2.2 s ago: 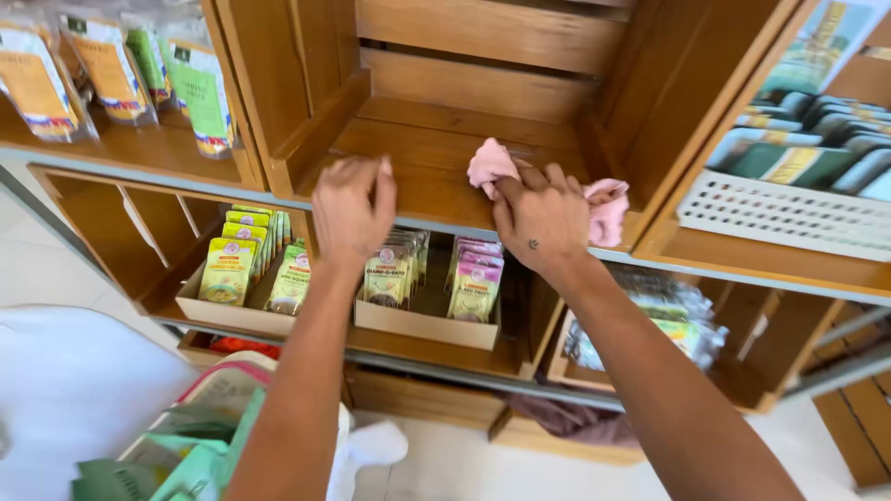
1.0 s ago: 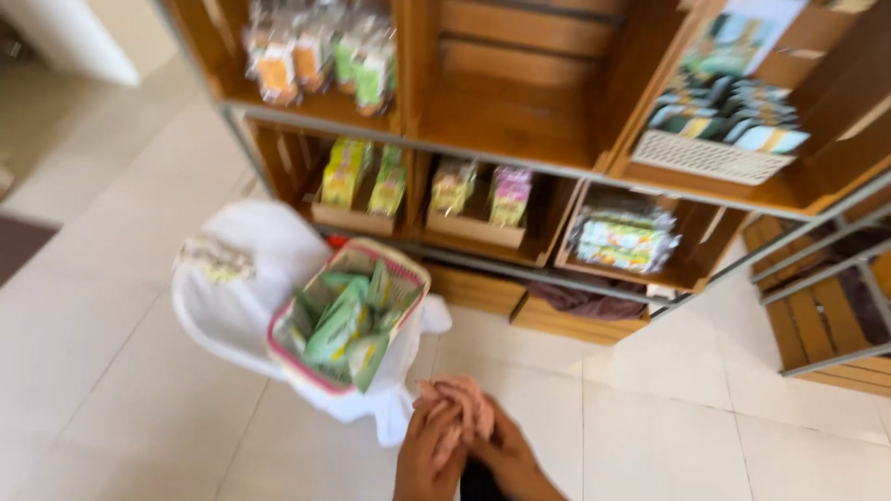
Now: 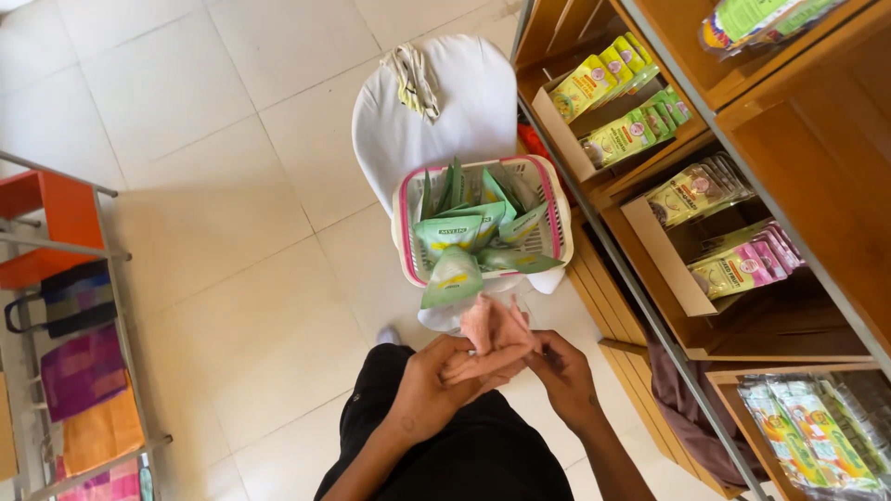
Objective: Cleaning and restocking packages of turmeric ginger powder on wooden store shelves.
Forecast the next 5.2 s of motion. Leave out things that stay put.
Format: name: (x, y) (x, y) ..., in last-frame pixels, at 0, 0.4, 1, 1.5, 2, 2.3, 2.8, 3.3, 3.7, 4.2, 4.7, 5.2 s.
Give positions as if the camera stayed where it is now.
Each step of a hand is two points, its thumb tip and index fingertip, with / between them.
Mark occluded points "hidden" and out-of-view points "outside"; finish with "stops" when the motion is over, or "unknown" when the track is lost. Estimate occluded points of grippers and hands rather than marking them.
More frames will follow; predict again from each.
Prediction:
pink cloth: (493, 338) (476, 281) (418, 176) (392, 97) (415, 98) (415, 95) (392, 94) (420, 85) (423, 90) (415, 83) (402, 87) (402, 87)
cream cloth with dark stripes: (415, 81) (415, 81) (415, 81) (424, 91) (433, 101) (441, 84) (418, 170) (469, 196) (560, 229) (557, 239) (554, 252) (518, 273)
left hand: (478, 381)/(473, 349) (448, 298)/(443, 275) (368, 156)/(370, 128) (360, 69)/(364, 27) (381, 98)/(378, 61) (382, 91)/(379, 61) (394, 68)/(401, 33) (395, 45)/(409, 25) (400, 64)/(419, 28) (402, 76)/(420, 25) (499, 200)/(523, 148) (512, 289)/(533, 277)
right hand: (527, 354)/(521, 346) (507, 286)/(499, 283) (431, 169)/(430, 169) (398, 144)/(408, 137) (426, 109)/(445, 94) (463, 89)/(463, 93) (413, 194)/(412, 198) (524, 232)/(518, 238) (646, 279)/(631, 266) unknown

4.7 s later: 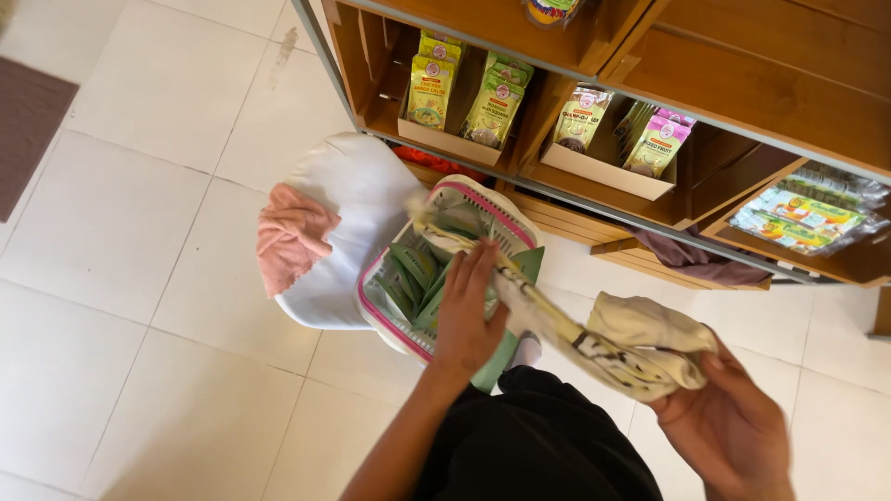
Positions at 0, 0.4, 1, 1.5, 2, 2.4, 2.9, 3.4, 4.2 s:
cream cloth with dark stripes: (626, 345) (589, 345) (615, 393) (580, 348) (561, 323) (525, 356) (498, 361) (568, 367) (625, 391)
green Mylin turmeric pouch: (494, 359) (494, 359) (494, 359) (494, 359) (494, 359) (494, 359) (494, 359) (494, 359) (479, 329)
left hand: (503, 301)/(490, 248) (593, 376)/(597, 348) (551, 409)/(537, 381) (512, 333)/(503, 314) (532, 339)/(533, 317) (500, 365)/(516, 338) (486, 387)/(494, 350) (529, 387)/(487, 321) (455, 315)/(465, 316)
right hand: (709, 352)/(668, 314) (629, 332)/(598, 325) (614, 352)/(578, 355) (634, 311)/(603, 301) (566, 333)/(556, 305) (544, 350)/(534, 334) (517, 367)/(509, 356) (589, 361)/(570, 356) (629, 372)/(607, 363)

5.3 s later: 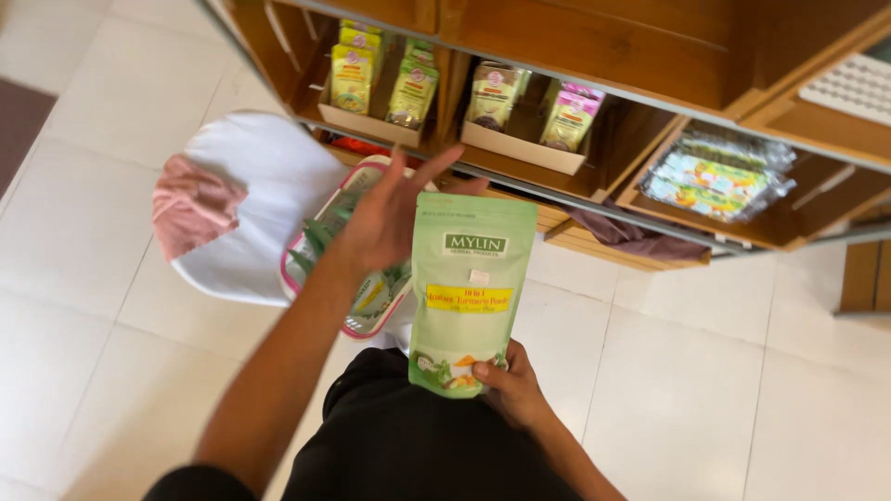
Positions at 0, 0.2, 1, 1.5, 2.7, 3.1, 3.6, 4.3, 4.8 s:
cream cloth with dark stripes: (475, 365) (475, 373) (350, 318) (418, 265) (304, 266) (332, 267) (384, 257) (318, 290) (290, 272)
green Mylin turmeric pouch: (468, 295) (481, 273) (408, 266) (389, 307) (383, 237) (367, 259) (358, 278) (355, 271) (357, 234)
left hand: (397, 150)/(463, 153) (413, 245)/(472, 263) (366, 231)/(424, 254) (364, 280)/(412, 303) (351, 218)/(397, 239) (336, 239)/(378, 258) (332, 255)/(374, 268) (327, 246)/(375, 267) (332, 217)/(373, 231)
right hand: (474, 367)/(459, 344) (481, 342)/(467, 326) (362, 351)/(366, 302) (435, 270)/(461, 228) (272, 313)/(266, 283) (332, 285)/(330, 272) (381, 284)/(365, 244) (329, 318)/(308, 292) (275, 320)/(269, 280)

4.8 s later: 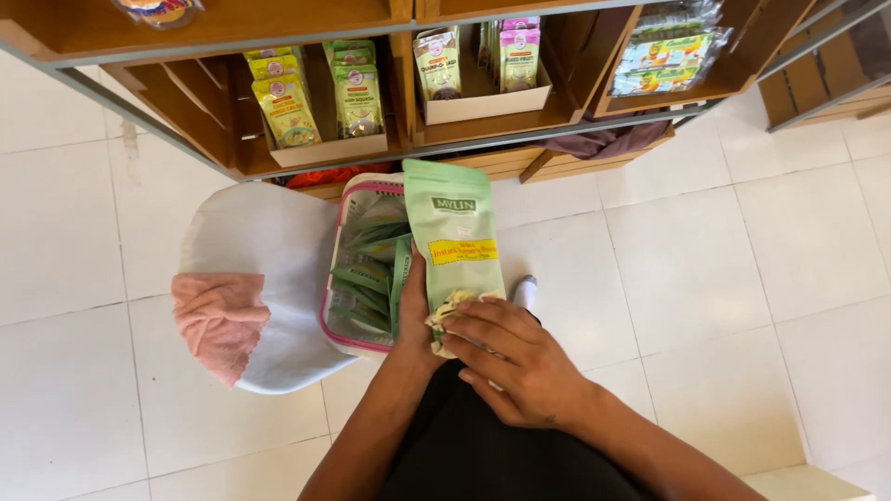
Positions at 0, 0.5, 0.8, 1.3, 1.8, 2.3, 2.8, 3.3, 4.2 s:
cream cloth with dark stripes: (457, 317) (560, 305) (555, 309) (567, 321) (596, 260) (630, 191) (500, 302) (473, 345) (578, 297)
green Mylin turmeric pouch: (458, 250) (495, 225) (507, 222) (477, 244) (512, 281) (511, 285) (491, 254) (517, 254) (524, 266)
left hand: (417, 248)/(467, 241) (467, 254)/(462, 203) (471, 260)/(454, 224) (437, 257)/(476, 239) (496, 309)/(516, 276) (438, 275)/(526, 268) (440, 253)/(499, 242) (464, 270)/(520, 265) (495, 260)/(528, 253)
right hand: (467, 370)/(450, 335) (525, 298)/(525, 261) (564, 274)/(558, 243) (579, 341)/(572, 348) (534, 267)/(537, 207) (706, 149)/(644, 129) (490, 322)/(470, 283) (472, 365)/(469, 357) (579, 272)/(561, 263)

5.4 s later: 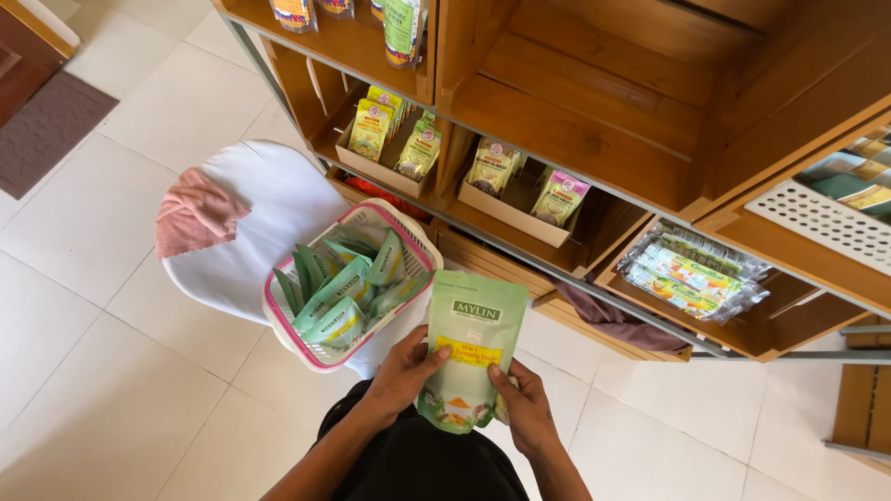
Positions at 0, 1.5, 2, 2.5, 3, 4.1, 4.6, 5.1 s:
cream cloth with dark stripes: (503, 404) (583, 122) (588, 49) (578, 27) (580, 42) (396, 281) (422, 283) (487, 339)
green Mylin turmeric pouch: (469, 351) (561, 53) outside outside outside hidden outside outside
green Mylin turmeric pouch: (334, 288) hidden hidden hidden hidden (328, 268) (341, 290) (420, 309)
left hand: (448, 350)/(453, 331) (517, 92)/(508, 51) (557, 51)/outside (564, 63)/(543, 18) (557, 72)/(544, 22) (347, 292)/(338, 275) (345, 307)/(346, 302) (420, 250)/(429, 245)
right hand: (494, 369)/(480, 359) (590, 77)/(577, 86) (601, 3)/(587, 10) outside (595, 11)/(595, 1) (382, 282)/(384, 279) (411, 281)/(412, 275) (480, 305)/(459, 291)

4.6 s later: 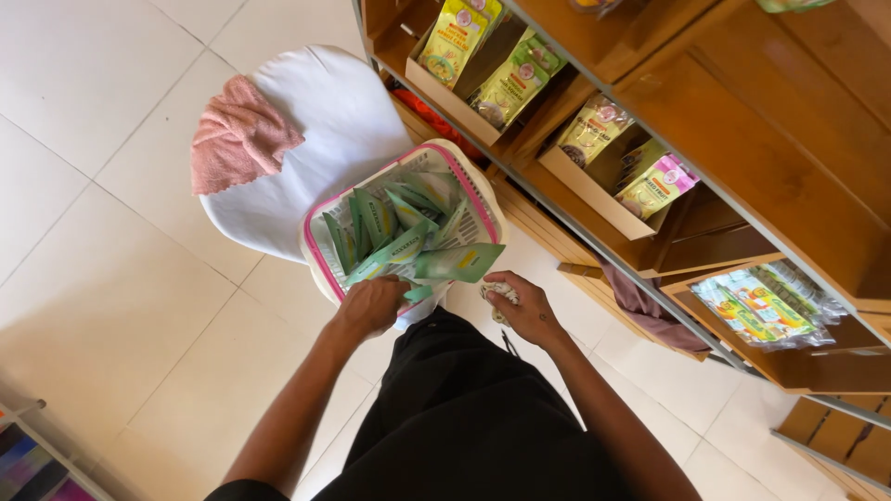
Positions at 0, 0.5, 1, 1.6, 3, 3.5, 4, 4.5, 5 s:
cream cloth with dark stripes: (500, 298) (583, 406) (622, 465) outside outside outside outside outside outside
green Mylin turmeric pouch: (404, 285) (535, 383) (630, 418) outside (700, 467) outside outside (677, 437) (671, 474)
left hand: (405, 303)/(405, 295) (581, 361)/(577, 336) (622, 371)/(671, 402) (654, 467)/outside (631, 450)/(637, 391) (640, 472)/outside outside (608, 457)/(634, 437) (627, 467)/(647, 417)
right hand: (488, 294)/(487, 283) (588, 374)/(559, 342) (650, 443)/(634, 406) outside outside outside outside outside outside/(682, 485)

